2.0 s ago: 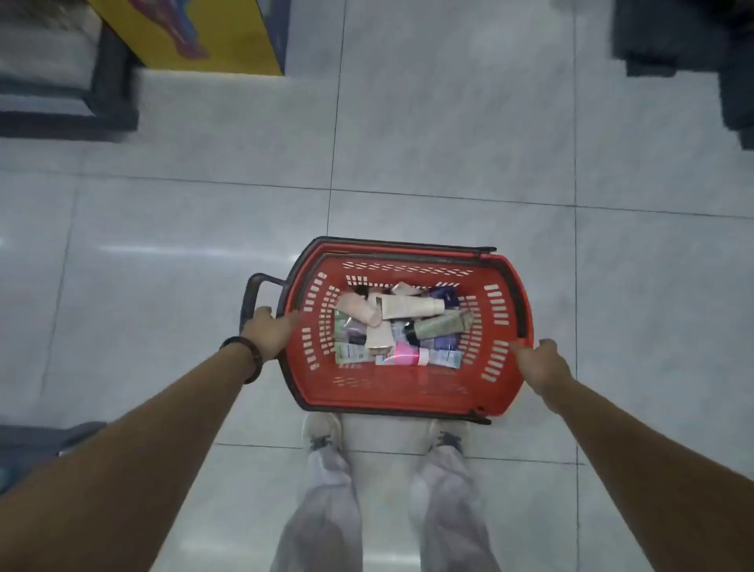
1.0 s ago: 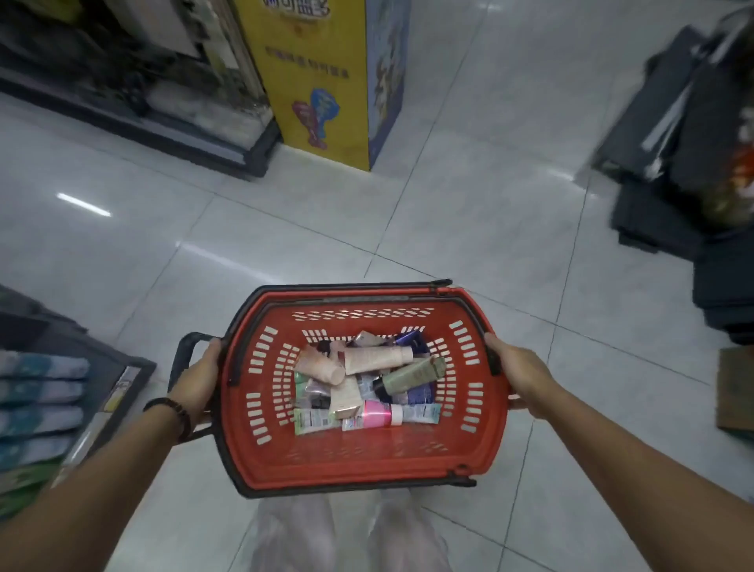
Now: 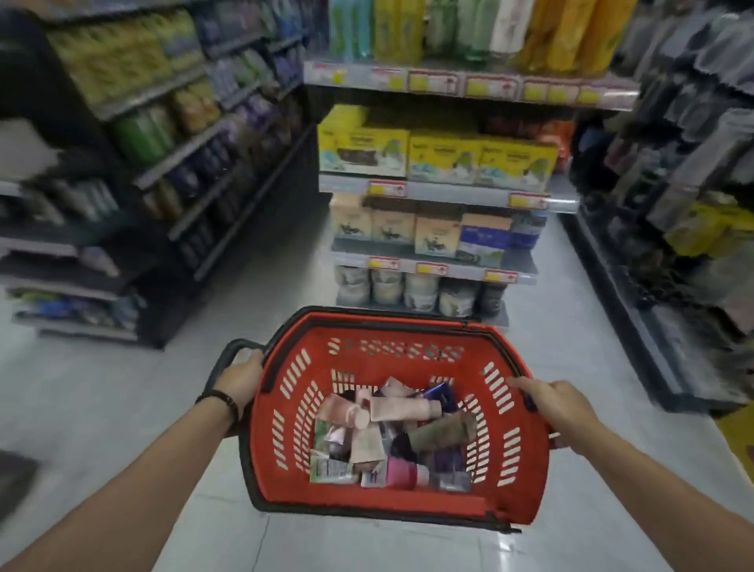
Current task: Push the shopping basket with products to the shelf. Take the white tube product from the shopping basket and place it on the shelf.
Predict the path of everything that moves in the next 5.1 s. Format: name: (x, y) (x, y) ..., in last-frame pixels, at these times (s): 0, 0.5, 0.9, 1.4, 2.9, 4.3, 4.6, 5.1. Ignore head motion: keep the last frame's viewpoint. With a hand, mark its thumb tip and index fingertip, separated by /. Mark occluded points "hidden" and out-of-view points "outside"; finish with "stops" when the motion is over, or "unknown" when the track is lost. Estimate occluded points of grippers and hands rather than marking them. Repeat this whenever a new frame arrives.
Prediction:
red shopping basket: (396, 419) (157, 401) (8, 402) outside outside (18, 348) stops
left hand: (261, 348)/(269, 382) outside outside outside outside outside outside outside
right hand: (505, 380)/(519, 404) (240, 303)/(268, 324) (71, 290)/(103, 302) outside outside (31, 337)/(46, 333) (8, 363)/(24, 360) (15, 360)/(31, 358)

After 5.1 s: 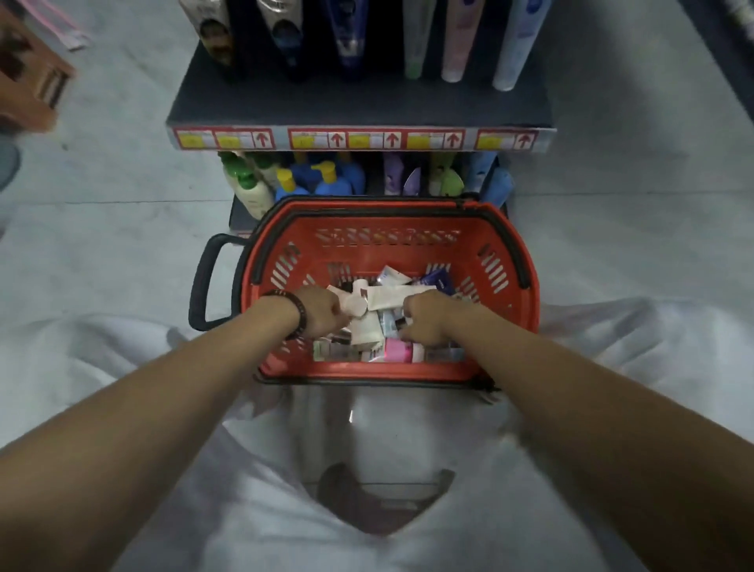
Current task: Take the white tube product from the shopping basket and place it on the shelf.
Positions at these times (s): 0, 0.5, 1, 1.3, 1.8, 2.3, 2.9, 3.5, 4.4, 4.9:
white tube with orange tab: (348, 302) (335, 289) (339, 293) (343, 292) (338, 222) (285, 139) outside outside outside outside
white tube with orange tab: (395, 296) (385, 294) (388, 296) (401, 283) (377, 233) (338, 166) outside outside outside outside
left hand: (352, 318)/(333, 319) (360, 284)/(331, 289) (371, 300)/(330, 309) (367, 308)/(351, 307) (351, 249)/(348, 230) (310, 161)/(312, 147) outside outside outside outside
right hand: (403, 326)/(413, 315) (401, 301)/(400, 287) (403, 306)/(399, 272) (401, 269)/(397, 269) (376, 223)/(370, 208) (304, 146)/(310, 121) outside outside outside outside

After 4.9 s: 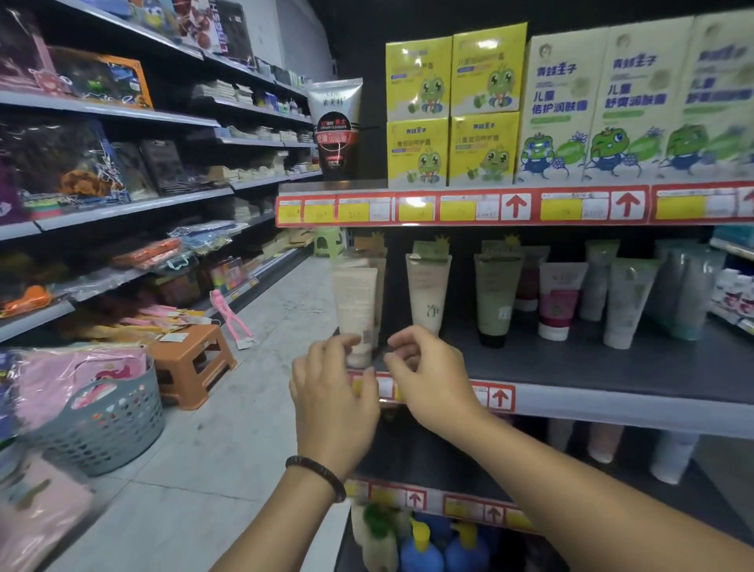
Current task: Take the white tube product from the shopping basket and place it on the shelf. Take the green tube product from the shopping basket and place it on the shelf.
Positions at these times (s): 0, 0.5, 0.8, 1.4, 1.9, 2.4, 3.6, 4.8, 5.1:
white tube: outside outside outside outside outside outside (491, 454) (419, 311) (417, 310)
green tube with black cap: outside outside outside outside outside outside (575, 473) (499, 312) (498, 312)
left hand: (370, 365)/(360, 337) outside outside outside outside outside (487, 441)/(481, 418) (413, 282)/(414, 268) (410, 282)/(413, 273)
right hand: (389, 353)/(389, 343) outside outside outside outside outside (580, 462)/(570, 433) (514, 304)/(511, 287) (515, 304)/(512, 291)

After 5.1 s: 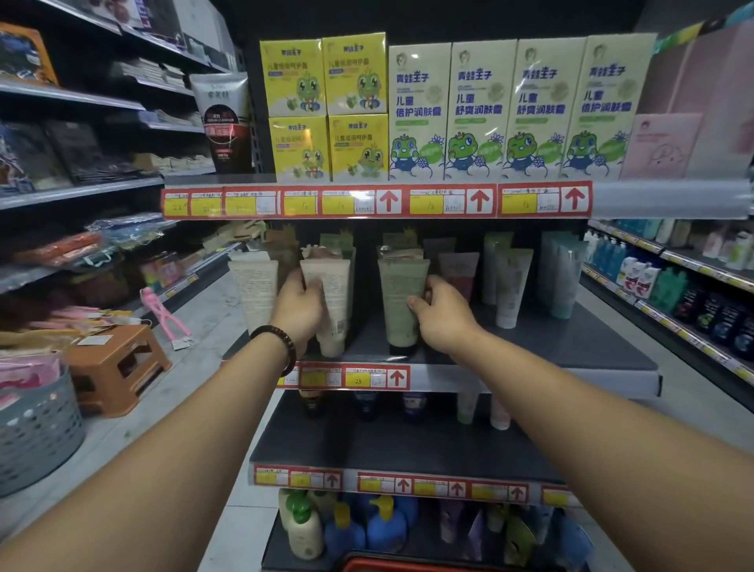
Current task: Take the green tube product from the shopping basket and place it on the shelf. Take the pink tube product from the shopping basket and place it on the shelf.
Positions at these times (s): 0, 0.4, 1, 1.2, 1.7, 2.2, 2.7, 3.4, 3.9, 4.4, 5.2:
green tube with black cap: (402, 302) (401, 300) (388, 296) stops
pink tube with blue stripe: outside outside outside outside outside outside outside outside outside (429, 563) (415, 365)
pink tube with green stripe: outside outside outside outside outside outside outside outside outside outside (500, 306)
left hand: (315, 276)/(320, 268) (328, 314)/(298, 303) outside outside outside outside outside outside outside (431, 502)/(434, 522) (432, 363)/(418, 335)
right hand: (409, 294)/(409, 283) (412, 315)/(432, 293) outside outside outside outside outside outside outside (476, 556)/(467, 536) (485, 306)/(496, 285)

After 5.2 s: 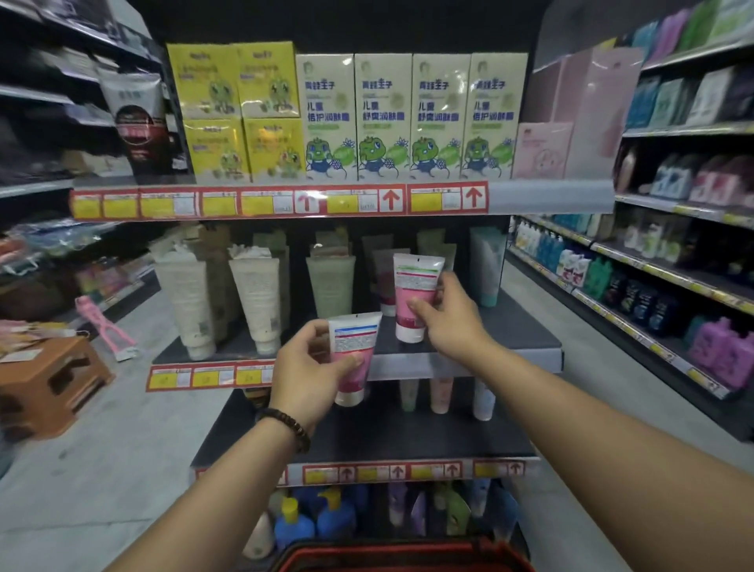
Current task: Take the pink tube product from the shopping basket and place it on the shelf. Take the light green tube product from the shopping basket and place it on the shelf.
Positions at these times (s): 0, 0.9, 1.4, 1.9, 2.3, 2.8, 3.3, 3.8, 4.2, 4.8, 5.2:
pink tube with blue stripe: (352, 357) (382, 336) (396, 301) (390, 306) stops
pink tube with green stripe: (415, 296) (396, 264) stops
left hand: (359, 353)/(345, 327) (383, 327)/(373, 304) (379, 346)/(374, 308) (382, 378)/(386, 359) outside outside outside outside outside outside (386, 563)/outside
right hand: (409, 297)/(420, 277) (397, 320)/(393, 311) (403, 301)/(404, 287) (425, 325)/(432, 318) (419, 568)/outside outside outside outside outside outside outside

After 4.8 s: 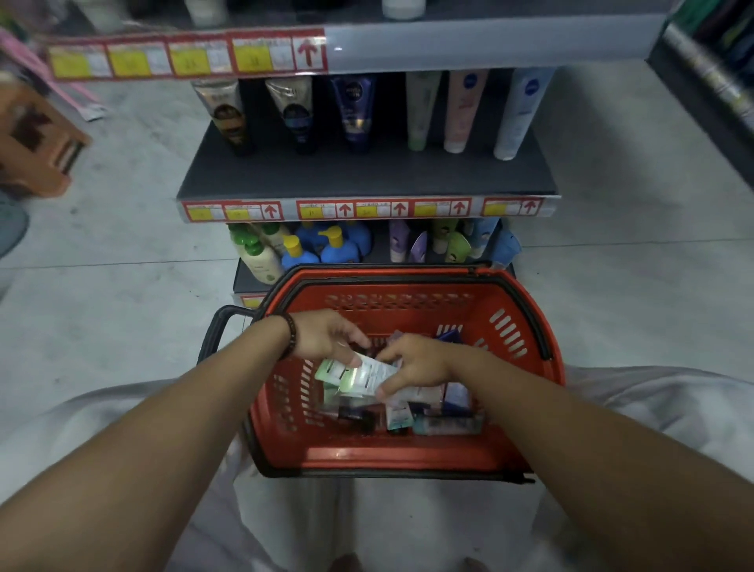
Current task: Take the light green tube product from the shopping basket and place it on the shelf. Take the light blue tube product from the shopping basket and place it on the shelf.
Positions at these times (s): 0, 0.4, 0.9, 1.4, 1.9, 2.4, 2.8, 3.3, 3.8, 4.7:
light green and white tube: (370, 379) (417, 339) (460, 229) outside outside outside outside outside hidden hidden
light green and white tube: (335, 373) (393, 314) (418, 201) (427, 60) (413, 64) (459, 34) outside outside outside hidden
light blue tube: (398, 415) (398, 415) (398, 415) (398, 415) (398, 415) (398, 415) (398, 415) (398, 415) (398, 415) (393, 378)
left hand: (360, 362)/(366, 349) (380, 274)/(394, 290) (428, 182)/(428, 175) (438, 10)/outside outside outside outside (430, 114)/(432, 120) (359, 362)/(353, 361) (399, 414)/(387, 414)
right hand: (375, 392)/(371, 372) (401, 334)/(395, 325) (451, 208)/(446, 197) outside outside outside outside outside (423, 349)/(425, 337) (456, 429)/(459, 427)

